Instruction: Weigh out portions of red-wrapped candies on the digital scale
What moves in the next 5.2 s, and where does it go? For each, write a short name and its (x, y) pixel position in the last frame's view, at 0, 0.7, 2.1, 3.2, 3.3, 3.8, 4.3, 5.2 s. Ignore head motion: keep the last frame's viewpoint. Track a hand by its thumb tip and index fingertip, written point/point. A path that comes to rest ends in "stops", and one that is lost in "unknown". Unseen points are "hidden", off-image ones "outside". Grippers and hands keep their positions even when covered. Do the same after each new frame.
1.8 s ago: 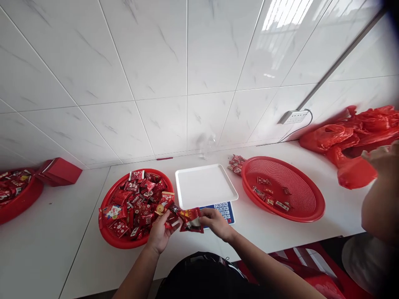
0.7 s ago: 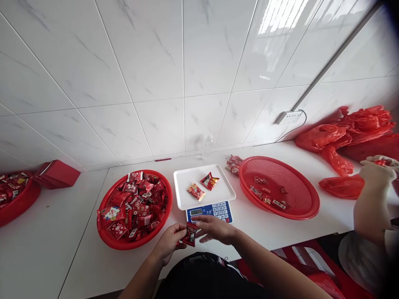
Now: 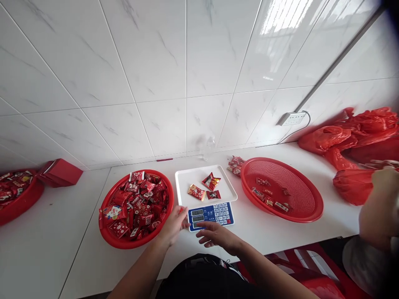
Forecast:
small bright red candy packet: (185, 222) (200, 178) stops
red and white candy packet: hidden hidden (204, 209) (205, 183) stops
small red candy packet with white label: hidden hidden (184, 247) (181, 221) (167, 214) hidden hidden hidden
left hand: (188, 207)/(187, 211) (160, 214)/(159, 208) (190, 219)/(192, 229) (178, 211)/(178, 209) (166, 206)/(166, 202) (170, 218)/(164, 208) (171, 217)/(166, 213) (170, 217)/(167, 214)
right hand: (199, 230)/(195, 225) (211, 235)/(209, 232) (203, 211)/(202, 213) (199, 234)/(194, 226) (204, 232)/(200, 225) (198, 201)/(196, 190) (190, 192)/(189, 183) (205, 190)/(206, 179)

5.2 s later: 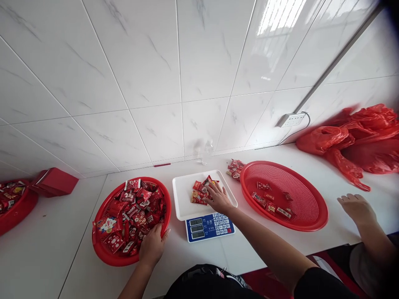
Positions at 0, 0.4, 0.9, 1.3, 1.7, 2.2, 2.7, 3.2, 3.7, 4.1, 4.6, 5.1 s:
small dark red candy packet: hidden hidden hidden hidden (163, 221) (195, 248) (199, 252) (194, 242) (197, 241) (200, 242) (196, 241) (194, 233)
small red and white patterned candy packet: hidden hidden hidden hidden hidden hidden hidden hidden hidden hidden (134, 213) (172, 229)
left hand: (168, 229)/(164, 226) (168, 229)/(164, 226) (160, 221)/(160, 216) (158, 223)/(160, 220) (165, 222)/(167, 218) (197, 245)/(199, 251) (194, 239)/(197, 253) (189, 235)/(192, 241) (154, 230)/(156, 217) (154, 221)/(157, 214) (138, 210)/(138, 205) (175, 227)/(174, 215)
right hand: (204, 199)/(205, 186) (215, 204)/(211, 196) (209, 196)/(207, 190) (214, 222)/(210, 217) (204, 231)/(200, 225) (196, 249)/(204, 256) (200, 249)/(203, 262) (196, 244)/(203, 254) (199, 244)/(206, 252) (202, 245)/(209, 254) (198, 244)/(204, 253) (199, 235)/(199, 244)

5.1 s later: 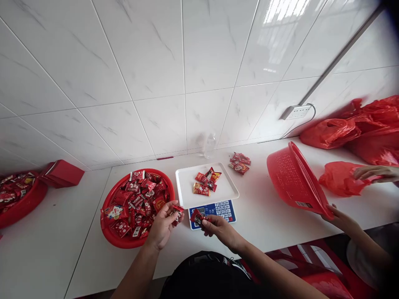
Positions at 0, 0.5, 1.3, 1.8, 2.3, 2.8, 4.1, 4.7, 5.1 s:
orange and red candy packet: (201, 189) (201, 189) (201, 189) (201, 189) (201, 189) (201, 189) (198, 189) (225, 171) (265, 183)
small dark red candy packet: (198, 218) (199, 229) (200, 235) (196, 232) (194, 229) (164, 206) hidden hidden hidden
small red and white patterned candy packet: (176, 214) (189, 235) (193, 237) (193, 235) (191, 231) (159, 207) hidden hidden hidden
left hand: (179, 212)/(177, 202) (192, 218)/(194, 224) (200, 229)/(194, 210) (205, 237)/(207, 233) (204, 228)/(203, 221) (167, 204)/(166, 202) (162, 215)/(158, 208) (167, 219)/(165, 215) (167, 218)/(165, 215)
right hand: (202, 219)/(202, 228) (199, 224)/(202, 237) (199, 230)/(196, 233) (197, 234)/(200, 233) (194, 226)/(192, 224) (199, 228)/(197, 224) (195, 190)/(197, 180) (222, 174)/(221, 172) (234, 171)/(238, 163)

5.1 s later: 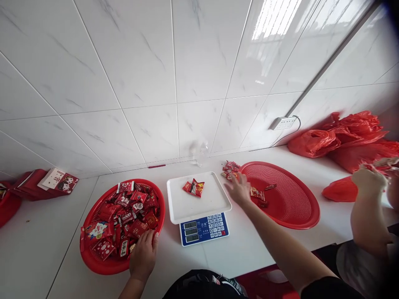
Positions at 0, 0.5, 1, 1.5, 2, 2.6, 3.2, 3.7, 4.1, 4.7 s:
red, black and yellow candy packet: (197, 189) (197, 191) (241, 196) (276, 200) stops
small bright red candy packet: (188, 187) (188, 196) hidden hidden hidden hidden hidden hidden hidden hidden
red candy packet with gold print: hidden hidden hidden hidden (141, 218) (139, 222) (194, 216) (202, 193) stops
dark red candy packet with white print: hidden hidden hidden hidden hidden hidden (171, 217) (196, 212) (201, 207) (201, 207)
red candy packet with white lettering: hidden hidden hidden hidden hidden hidden hidden (181, 221) (189, 201) (189, 201)
left hand: (156, 236)/(155, 231) (156, 236)/(157, 233) (149, 230)/(147, 220) (148, 225)/(144, 209) (151, 230)/(148, 225) (144, 219)/(146, 217) (171, 212)/(171, 211) (186, 211)/(186, 214) (169, 209)/(169, 202) (150, 227)/(147, 213)
right hand: (226, 183)/(230, 174) (187, 198)/(185, 197) (250, 188)/(257, 181) (217, 210)/(217, 198) (214, 216)/(212, 205) (210, 223)/(207, 214) (196, 219)/(196, 208) (195, 218)/(196, 212) (201, 236)/(200, 227) (198, 246)/(196, 238)

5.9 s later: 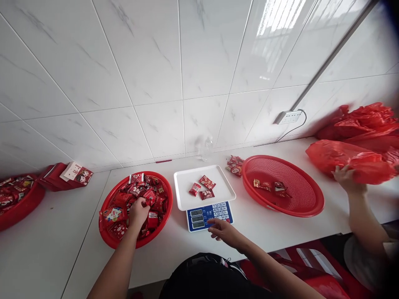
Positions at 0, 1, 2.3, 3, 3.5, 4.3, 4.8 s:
red patterned candy packet: (149, 197) (205, 190) (206, 189) (196, 198) (197, 206) stops
left hand: (147, 206)/(147, 204) (193, 203)/(190, 201) (165, 206)/(166, 206) (192, 196)/(194, 193) (195, 203)/(195, 198) (196, 200)/(197, 199) (199, 204)/(199, 204)
right hand: (207, 229)/(205, 224) (206, 200)/(207, 191) (210, 197)/(207, 191) (197, 208)/(193, 208) (199, 193)/(202, 201) (198, 205)/(202, 210) (201, 196)/(203, 204)

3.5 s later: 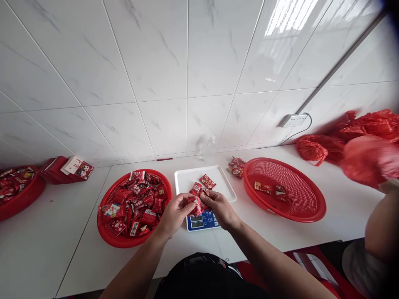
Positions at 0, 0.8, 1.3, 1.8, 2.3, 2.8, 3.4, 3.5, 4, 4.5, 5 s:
red patterned candy packet: (198, 206) (201, 205) (200, 206) (201, 203) (200, 200) (200, 205) (204, 198) (203, 197) (203, 200) (211, 193) (204, 191)
left hand: (196, 203)/(197, 198) (198, 200)/(198, 199) (200, 204)/(200, 204) (186, 207)/(197, 196) (194, 200)/(194, 202) (197, 199)/(197, 204) (199, 199)/(198, 198) (197, 197)/(195, 198) (195, 197)/(191, 188) (177, 202)/(174, 195) (159, 216)/(159, 211)
right hand: (200, 193)/(203, 202) (199, 205)/(203, 210) (203, 196)/(204, 205) (203, 202)/(201, 194) (199, 199)/(199, 204) (198, 197)/(199, 204) (200, 197)/(201, 199) (199, 198)/(199, 199) (210, 192)/(204, 185) (214, 190)/(213, 181) (202, 198)/(198, 188)

